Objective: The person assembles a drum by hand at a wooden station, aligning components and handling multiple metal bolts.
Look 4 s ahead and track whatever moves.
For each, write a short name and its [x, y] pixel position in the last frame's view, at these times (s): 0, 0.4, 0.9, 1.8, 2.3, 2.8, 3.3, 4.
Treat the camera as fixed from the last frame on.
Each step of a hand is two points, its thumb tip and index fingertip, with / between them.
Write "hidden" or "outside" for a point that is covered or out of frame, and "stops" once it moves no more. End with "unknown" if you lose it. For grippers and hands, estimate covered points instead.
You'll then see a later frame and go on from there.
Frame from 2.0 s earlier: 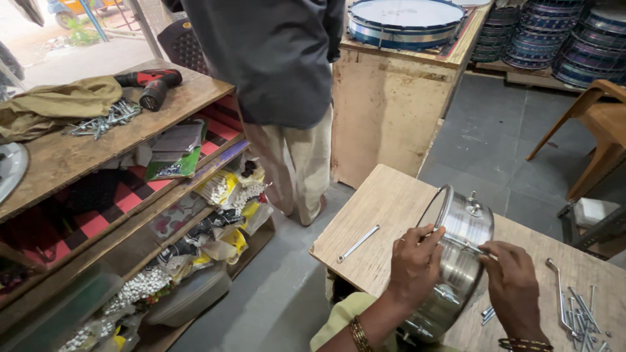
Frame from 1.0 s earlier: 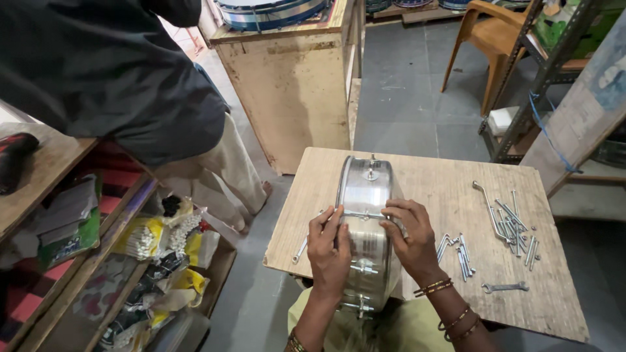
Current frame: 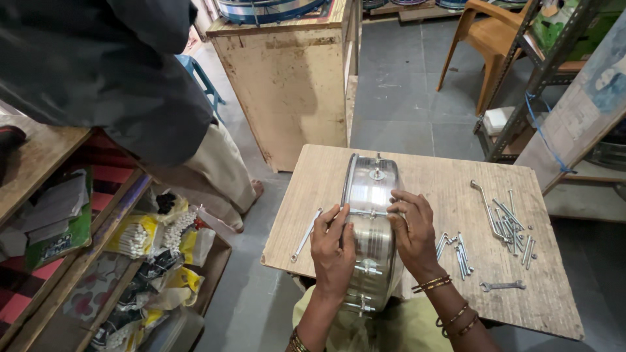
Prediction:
right hand: [390, 214]/[390, 210] [388, 216]/[390, 211] [389, 215]/[393, 208] [388, 216]/[393, 209] [387, 217]/[394, 209] [387, 209]/[395, 198] [386, 213]/[409, 181] [390, 210]/[394, 197]

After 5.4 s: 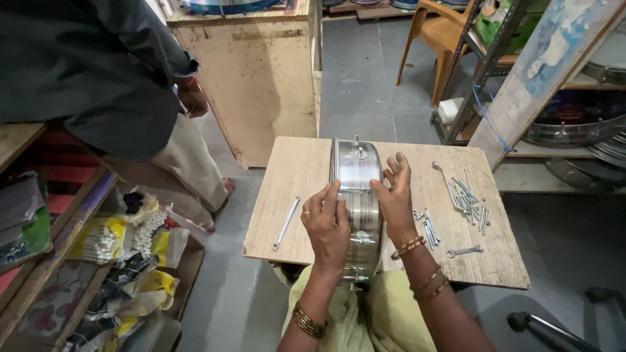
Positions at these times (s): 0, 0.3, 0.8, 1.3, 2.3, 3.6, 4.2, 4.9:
left hand: [342, 205]/[336, 182] [343, 204]/[337, 183] [344, 207]/[339, 185] [348, 207]/[345, 184] [350, 208]/[348, 186] [350, 208]/[348, 186] [350, 208]/[348, 186] [300, 237]/[286, 223]
right hand: [373, 181]/[397, 153] [380, 179]/[399, 155] [373, 188]/[397, 160] [377, 189]/[397, 163] [378, 196]/[379, 188] [379, 199]/[378, 190] [377, 198]/[377, 190] [369, 197]/[369, 198]

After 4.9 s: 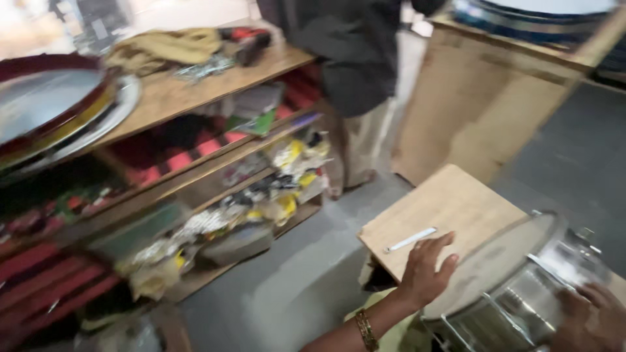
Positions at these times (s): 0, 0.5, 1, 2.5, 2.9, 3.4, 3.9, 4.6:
chrome snare drum: [518, 291] [514, 289] [510, 288] [547, 309] [547, 309] [555, 314] [546, 318] [524, 301]
steel hooked tension bolt: [553, 275] [551, 278] [548, 282] [579, 296] [568, 290] [576, 299] [567, 298] [550, 305]
left hand: [452, 260]/[449, 238] [397, 291]/[387, 295] [384, 290]/[379, 297] [399, 290]/[394, 285] [528, 259]/[529, 244] [564, 280]/[557, 251] [559, 278]/[553, 247] [537, 279]/[526, 250]

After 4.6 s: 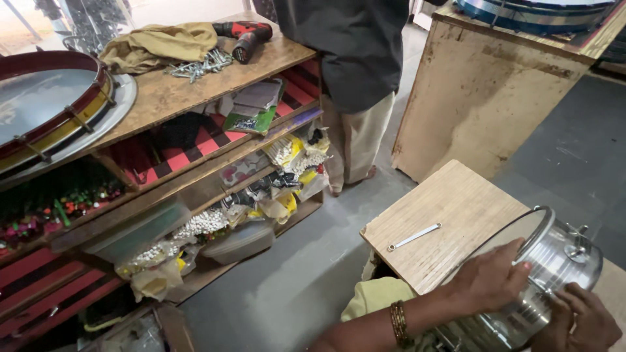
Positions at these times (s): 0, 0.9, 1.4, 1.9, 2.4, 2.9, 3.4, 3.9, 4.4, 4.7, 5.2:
chrome snare drum: [518, 288] [514, 292] [512, 291] [511, 290] [469, 308] [465, 311] [475, 286] [528, 282] [528, 285] [518, 285] [508, 285]
steel hooked tension bolt: [543, 290] [521, 298] [524, 298] [505, 305] [428, 334] outside [437, 328] [501, 315] [505, 312] [501, 310] [498, 309]
left hand: [530, 266]/[518, 238] [535, 251]/[523, 230] [533, 251]/[521, 229] [504, 253]/[506, 227] [472, 274]/[465, 249] [479, 284]/[478, 254] [489, 266]/[484, 239] [505, 249]/[499, 221] [513, 247]/[509, 217] [510, 246]/[504, 215] [507, 245]/[500, 214]
right hand: [560, 301]/[557, 300] [537, 308]/[541, 309] [538, 302]/[539, 301] [538, 324]/[550, 311] outside/[461, 346] outside/[463, 344] [503, 346]/[480, 333] outside outside outside outside

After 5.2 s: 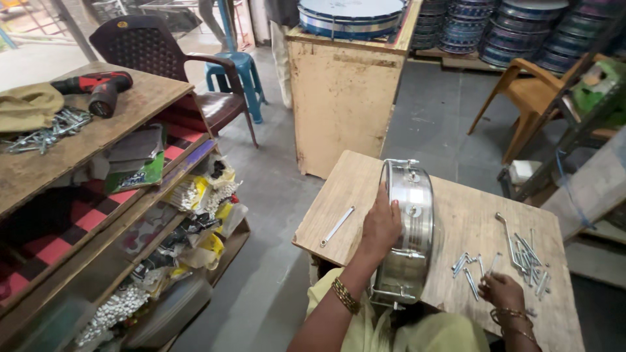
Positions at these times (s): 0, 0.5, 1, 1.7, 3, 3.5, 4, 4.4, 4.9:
steel hooked tension bolt: [492, 268] [501, 256] [474, 236] [431, 231] [453, 210] [423, 201] [430, 204] [407, 210] [409, 209]
left hand: [395, 203]/[382, 181] [394, 200]/[380, 180] [395, 203]/[384, 182] [399, 203]/[388, 183] [397, 216]/[388, 194] stops
right hand: [481, 267]/[481, 267] [488, 269]/[488, 265] [478, 244]/[473, 234] [445, 242]/[448, 234] [457, 205]/[466, 193] [422, 197]/[426, 185] [449, 197]/[449, 190] [423, 214]/[427, 207] [422, 216]/[428, 206]

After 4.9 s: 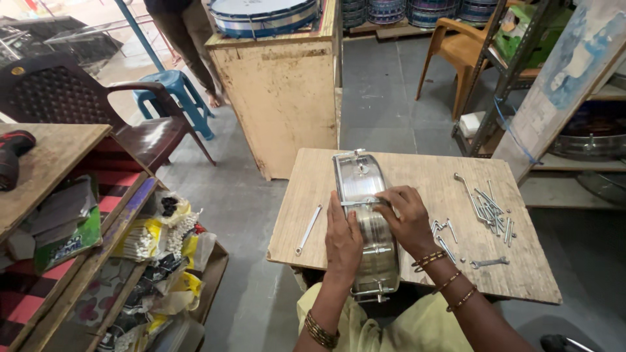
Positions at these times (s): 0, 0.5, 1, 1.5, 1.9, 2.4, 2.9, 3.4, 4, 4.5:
chrome snare drum: [367, 226] [368, 223] [367, 222] [368, 223] [368, 226] [374, 226] [373, 223] [372, 223] [376, 225] [382, 227]
steel hooked tension bolt: [377, 249] [376, 249] [374, 248] [377, 249] [378, 251] [386, 253] [391, 254] hidden hidden hidden
steel hooked tension bolt: [362, 202] [361, 202] [360, 201] [360, 202] [362, 204] [374, 204] [378, 204] [374, 203] [400, 206] [412, 210]
left hand: [352, 212]/[333, 191] [351, 212]/[334, 188] [350, 211]/[333, 188] [351, 211]/[335, 188] [352, 214]/[337, 191] [364, 215]/[345, 190] [368, 215]/[350, 189] [377, 214]/[355, 188] [398, 220]/[378, 190] [404, 220]/[386, 192]
right hand: [376, 208]/[379, 195] [379, 193]/[382, 179] [379, 195]/[383, 180] [377, 190]/[386, 170] [382, 204]/[380, 199] [393, 199]/[393, 198] [395, 202]/[397, 196] [377, 207]/[380, 187] [311, 182]/[308, 189] [303, 192]/[305, 185]

